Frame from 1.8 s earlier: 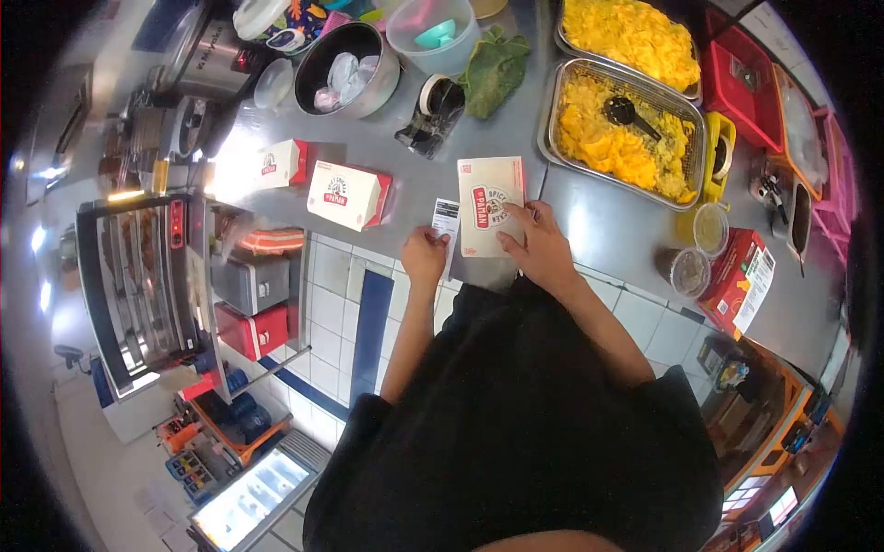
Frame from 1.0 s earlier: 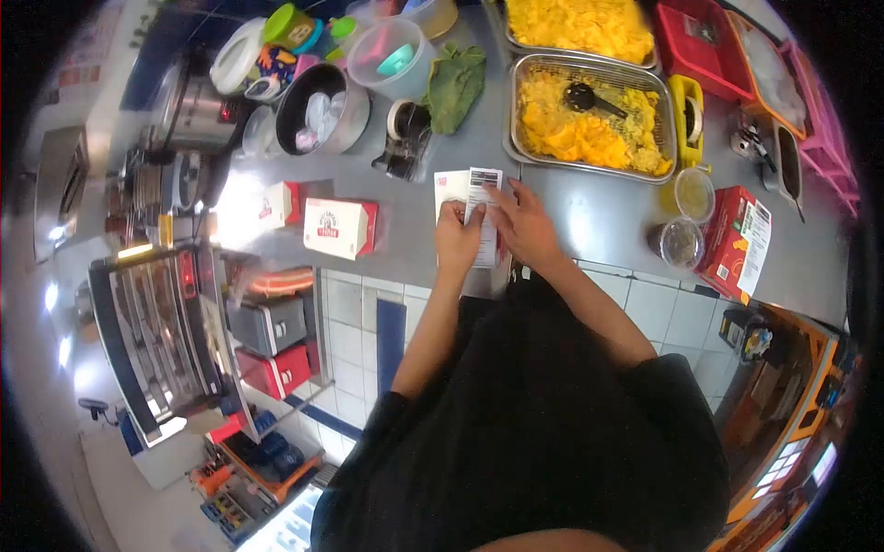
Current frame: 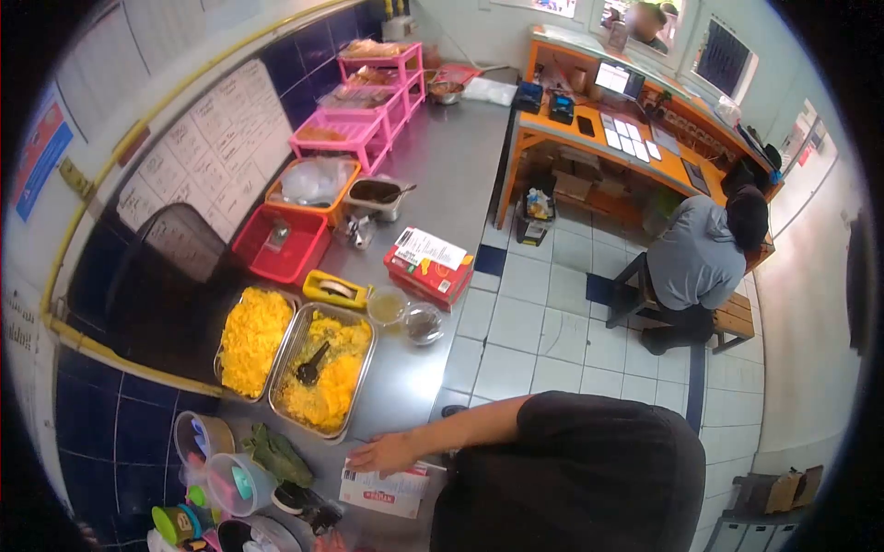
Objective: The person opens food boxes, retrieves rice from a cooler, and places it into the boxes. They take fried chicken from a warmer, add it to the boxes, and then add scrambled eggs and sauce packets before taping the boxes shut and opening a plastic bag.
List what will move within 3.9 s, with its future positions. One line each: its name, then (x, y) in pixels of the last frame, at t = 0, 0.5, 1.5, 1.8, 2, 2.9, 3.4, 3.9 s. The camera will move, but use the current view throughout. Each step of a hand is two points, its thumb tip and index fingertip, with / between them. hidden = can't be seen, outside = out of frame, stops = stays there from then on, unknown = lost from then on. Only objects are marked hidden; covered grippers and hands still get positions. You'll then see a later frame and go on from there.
cream and red food box: (384, 486) (384, 486) (384, 486) (384, 486) (373, 497) (367, 506) stops
white printed receipt: (391, 471) (385, 472) (386, 472) (385, 474) (383, 495) (379, 506) stops
left hand: (334, 532)/(322, 527) (346, 503)/(346, 505) (311, 528)/(316, 524) (340, 537)/(342, 538) (351, 530)/(349, 531) outside (311, 533)/(314, 529) (336, 536)/(336, 538)
right hand: (387, 479)/(354, 471) (382, 472)/(344, 457) (386, 472)/(374, 475) (390, 478)/(376, 481) (401, 501)/(374, 497) (390, 507)/(366, 502) outside outside

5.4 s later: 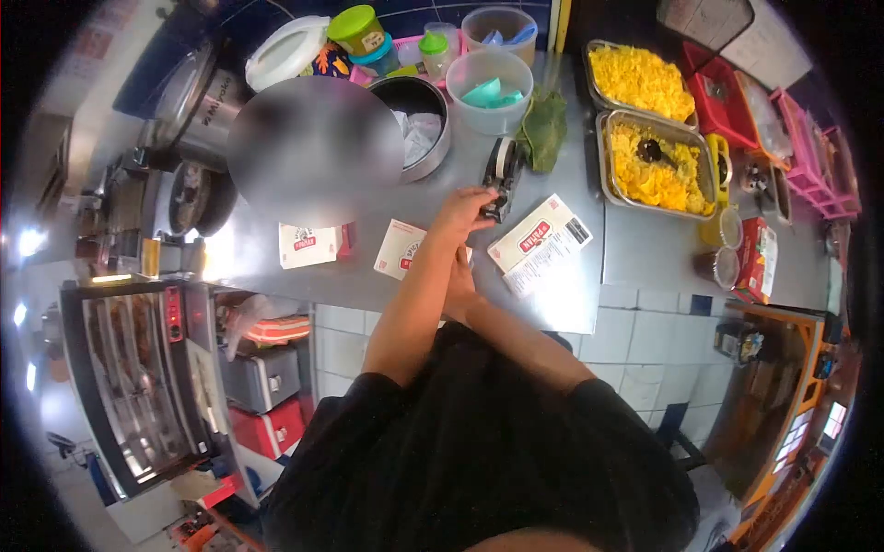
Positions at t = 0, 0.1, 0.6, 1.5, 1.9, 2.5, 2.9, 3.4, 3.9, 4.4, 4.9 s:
cream and red food box: (540, 241) (540, 241) (540, 241) (540, 241) (540, 241) (540, 241) (540, 241) (584, 276) (577, 278) (569, 233) (567, 228)
cream and red food box: (417, 254) (416, 254) (416, 252) (412, 251) (412, 251) (412, 251) (413, 272) (465, 265) (519, 258) (572, 251) (584, 242)
cream and red food box: (315, 243) (315, 243) (315, 243) (304, 237) (313, 237) (324, 259) (434, 254) (488, 271) (535, 281) (571, 241) (586, 240)
white printed receipt: (548, 257) (548, 257) (548, 257) (548, 257) (548, 257) (548, 257) (548, 257) (601, 273) (596, 269) (594, 235) (605, 237)
left hand: (493, 191)/(494, 195) (482, 198)/(486, 200) (365, 234)/(367, 234) (284, 259)/(295, 267) (303, 260)/(306, 266) (301, 280)/(313, 277) (378, 278)/(382, 275) (463, 264)/(460, 244) (514, 256)/(550, 253) (542, 217)/(555, 207) (724, 248)/(711, 247)
right hand: (417, 286)/(419, 247) (419, 286)/(419, 246) (394, 278)/(407, 242) (312, 257)/(307, 246) (314, 260)/(309, 249) (299, 264)/(315, 227) (442, 222)/(474, 197) (586, 283)/(616, 250) (587, 295)/(615, 248) (638, 254)/(608, 235) (768, 344)/(761, 357)

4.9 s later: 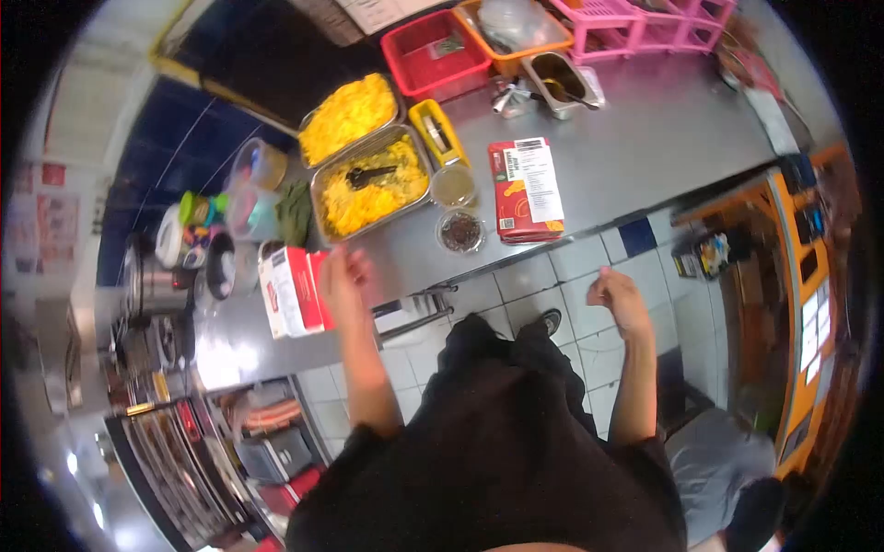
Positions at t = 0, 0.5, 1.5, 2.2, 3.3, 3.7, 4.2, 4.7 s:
dark translucent tray cover: (283, 48) (283, 48) (345, 136) (352, 142) hidden hidden hidden hidden
left hand: (334, 251)/(347, 251) (323, 208)/(349, 176) (344, 209)/(350, 198) (359, 210)/(365, 208) (751, 150)/(748, 137) (751, 124)/(747, 121) (825, 201)/(821, 192) (830, 212)/(826, 204)
right hand: (598, 276)/(594, 298) (658, 317)/(646, 316) (623, 280)/(614, 285) (625, 275)/(625, 281) (672, 299)/(673, 297) (663, 358)/(653, 358) (708, 360)/(702, 362) (706, 335)/(699, 334)

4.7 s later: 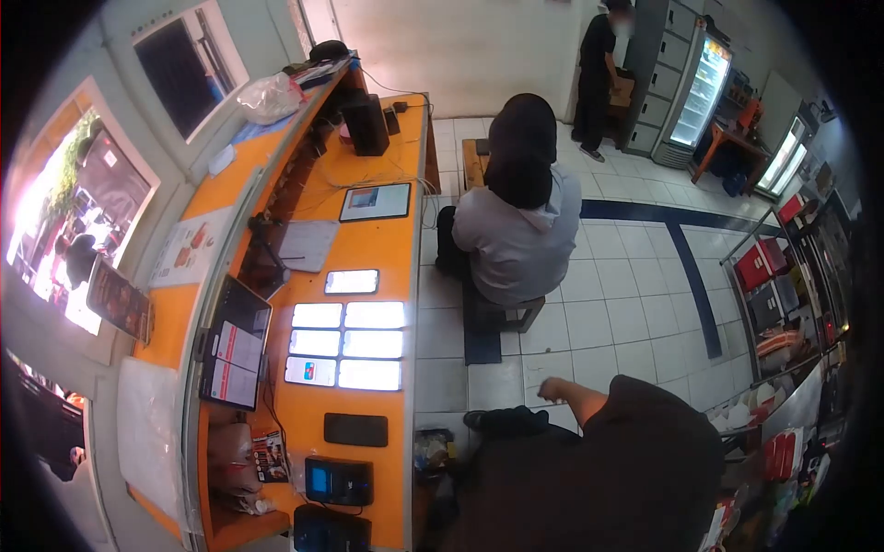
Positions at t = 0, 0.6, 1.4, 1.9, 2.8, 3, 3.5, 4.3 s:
clear plastic bag: hidden hidden hidden hidden hidden (417, 524) (499, 419) (600, 475)
left hand: (280, 473)/(277, 480) (282, 479)/(277, 484) (284, 486)/(276, 491) (287, 494)/(276, 498) unknown
right hand: (539, 399)/(542, 400) (516, 397)/(519, 396) (528, 404)/(531, 406) (529, 411)/(532, 411) unknown

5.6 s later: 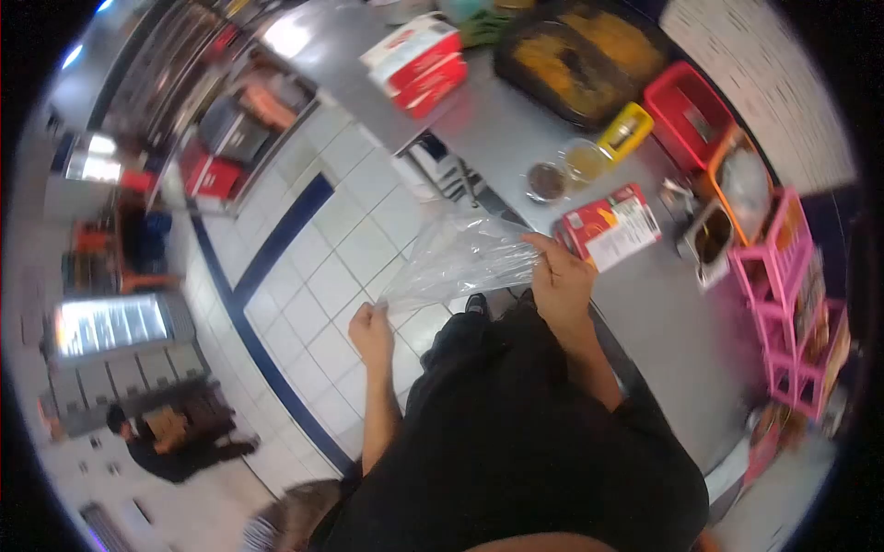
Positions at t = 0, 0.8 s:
clear plastic bag: (463, 258) (402, 308)
left hand: (382, 304)/(373, 321) (374, 323)/(353, 310)
right hand: (537, 259)/(527, 237) (448, 266)/(432, 257)

